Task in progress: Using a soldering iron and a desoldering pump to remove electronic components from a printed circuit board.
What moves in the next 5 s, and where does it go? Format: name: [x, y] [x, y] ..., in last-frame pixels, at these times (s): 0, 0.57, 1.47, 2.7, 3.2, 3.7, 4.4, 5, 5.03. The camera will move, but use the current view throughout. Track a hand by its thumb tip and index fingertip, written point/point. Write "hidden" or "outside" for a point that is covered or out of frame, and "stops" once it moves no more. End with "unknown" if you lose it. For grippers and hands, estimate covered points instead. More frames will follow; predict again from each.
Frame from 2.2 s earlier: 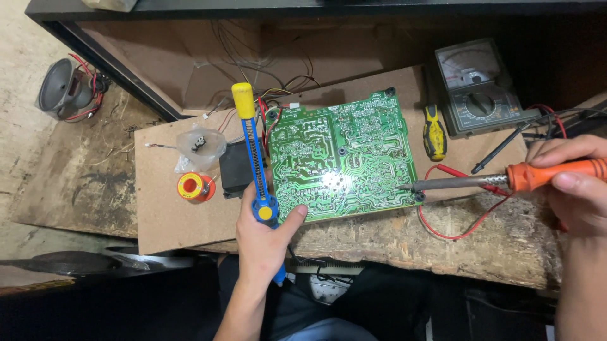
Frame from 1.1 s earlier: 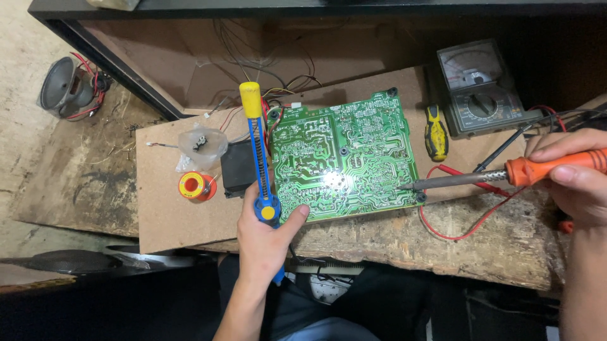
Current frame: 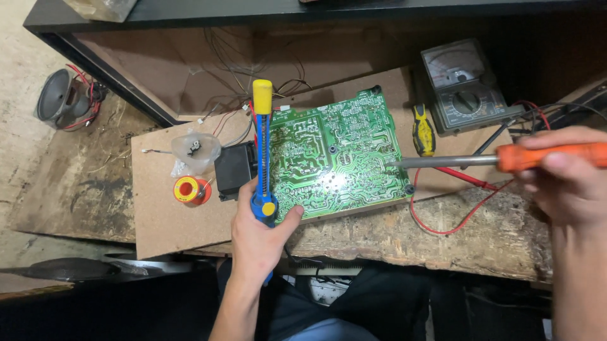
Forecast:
orange-handled soldering iron: [510, 158] [505, 173] [508, 175] [504, 194] [560, 192] [534, 223] [503, 259] [468, 262] [468, 261]
blue and yellow desoldering pump: [264, 194] [264, 196] [264, 196] [265, 197] [266, 196] [385, 305] [430, 308] [241, 149] [245, 149]
left hand: [299, 208]/[265, 180] [299, 207]/[265, 181] [299, 207]/[265, 181] [299, 208]/[264, 180] [298, 207]/[265, 178] [362, 318]/[366, 293] [427, 319]/[424, 302] [226, 185]/[253, 118] [232, 184]/[256, 117]
right hand: [542, 158]/[528, 147] [540, 170]/[524, 158] [543, 175]/[525, 161] [543, 186]/[525, 183] [598, 184]/[551, 179] unknown

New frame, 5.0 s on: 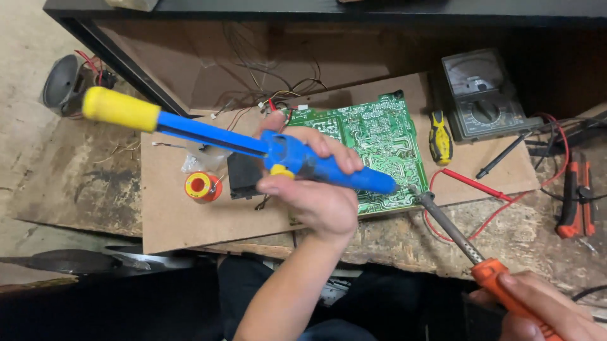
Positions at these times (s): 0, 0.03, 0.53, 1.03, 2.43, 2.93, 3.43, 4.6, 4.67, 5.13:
orange-handled soldering iron: [491, 275] [490, 274] [476, 275] [477, 275] hidden hidden hidden outside outside hidden
blue and yellow desoldering pump: [275, 152] [279, 151] [287, 149] [289, 151] [259, 195] [254, 178] stops
green circuit board: [356, 152] [356, 152] [356, 152] [356, 152] [353, 156] [351, 163] [353, 163] [344, 163] stops
left hand: [262, 189]/[287, 120] [267, 188]/[289, 119] [279, 181]/[297, 123] [280, 185]/[300, 123] [290, 200]/[269, 181] [267, 180]/[263, 174] [272, 179]/[267, 171] [274, 180]/[266, 176] stops
right hand: [521, 299]/[503, 266] [518, 301]/[502, 265] [492, 306]/[473, 271] [493, 311]/[480, 269] unknown

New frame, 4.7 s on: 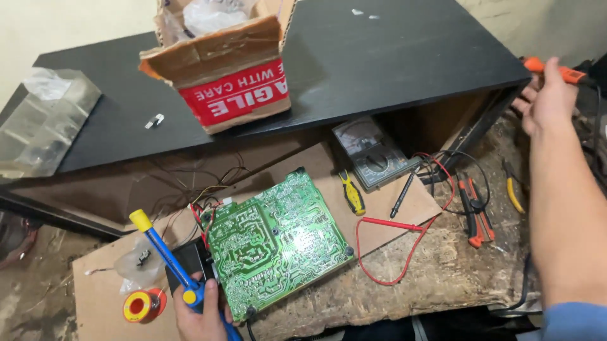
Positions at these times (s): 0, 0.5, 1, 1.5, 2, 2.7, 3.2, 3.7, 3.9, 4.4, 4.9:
orange and black cutter: [474, 210] [474, 210] [433, 213] [368, 217] [361, 214] [372, 217] [377, 222] [379, 228] [381, 227] [384, 232] [389, 206]
left hand: [210, 279]/[202, 277] [211, 282]/[202, 277] [222, 281]/[201, 273] [222, 282]/[200, 272] [221, 279]/[200, 273] [221, 280]/[200, 272] [222, 280]/[200, 272] [221, 280]/[201, 272] [222, 280]/[201, 272] [222, 281]/[201, 272] [217, 278]/[195, 269]
right hand: [554, 58]/[535, 67] [455, 181]/[484, 189] [425, 234]/[402, 222] [346, 248]/[326, 238] [337, 263]/[324, 252] [348, 255]/[330, 245] [352, 255]/[332, 247] [350, 257]/[331, 250] [348, 252]/[331, 246] [344, 265]/[327, 253] [384, 205]/[386, 189]

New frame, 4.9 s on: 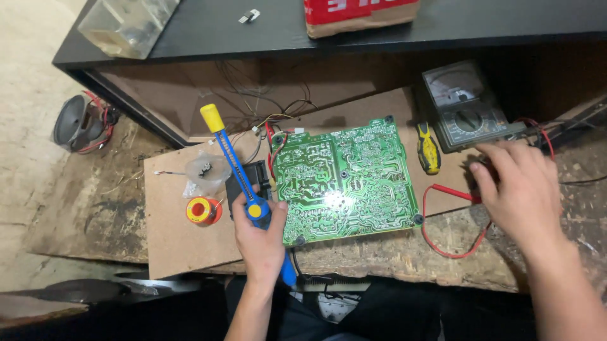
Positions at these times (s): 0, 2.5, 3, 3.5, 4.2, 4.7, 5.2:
orange-handled soldering iron: hidden [603, 272] [537, 308] [589, 320] [456, 308] [462, 301] [453, 305]
blue and yellow desoldering pump: [252, 200] outside [376, 333] [321, 216] [261, 166] [265, 171] [266, 171]
orange and black cutter: [487, 170] [507, 201] stops
left hand: [280, 203]/[259, 190] outside/[416, 333] outside [331, 267]/[348, 202] [243, 195]/[275, 139] [252, 195]/[278, 144] [258, 199]/[280, 146]
right hand: [475, 171]/[481, 154] [593, 292]/[598, 275] [542, 291]/[486, 307] outside/[560, 314] [466, 339]/[466, 313] [469, 334]/[467, 308] outside/[450, 312]

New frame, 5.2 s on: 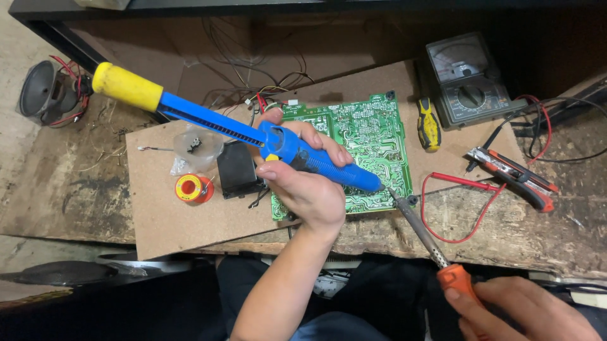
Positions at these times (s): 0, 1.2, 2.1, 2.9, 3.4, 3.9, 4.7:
orange-handled soldering iron: [454, 279] [448, 281] [543, 296] [471, 275] [568, 252] [511, 220] [509, 220]
blue and yellow desoldering pump: [268, 141] [272, 144] [212, 187] [364, 299] [394, 222] [249, 169] [260, 167]
left hand: [261, 171]/[282, 115] [263, 176]/[285, 120] [191, 229]/[231, 151] [468, 311]/[462, 302] [388, 277]/[389, 219] [234, 208]/[262, 139] [246, 205]/[272, 139]
right hand: [469, 313]/[452, 286] [460, 320]/[442, 289] [529, 305]/[522, 299] [492, 316]/[463, 291] [566, 255]/[564, 261] [557, 230]/[538, 208] [555, 228]/[530, 209]

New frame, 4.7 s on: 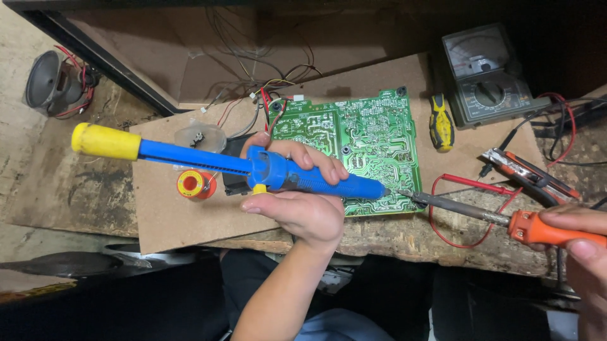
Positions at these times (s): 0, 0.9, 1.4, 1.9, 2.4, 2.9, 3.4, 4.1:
orange-handled soldering iron: [525, 227] [521, 229] [600, 160] outside outside outside [499, 287] [468, 291]
blue and yellow desoldering pump: [258, 170] [273, 193] [247, 221] outside outside stops
orange and black cutter: [531, 176] [531, 176] [531, 176] [531, 176] [537, 178] [550, 254] [366, 203] [375, 220]
left hand: [242, 211]/[272, 139] [267, 233]/[284, 160] [241, 273]/[275, 184] [401, 313]/[359, 222] [343, 280]/[329, 250] [473, 322]/[471, 256] [374, 225]/[371, 194] [375, 230]/[381, 190]
right hand: [577, 239]/[550, 217] [572, 242]/[548, 221] [593, 259]/[582, 257] outside [568, 200]/outside [543, 286]/outside [526, 314]/[499, 285] [481, 331]/[482, 292]

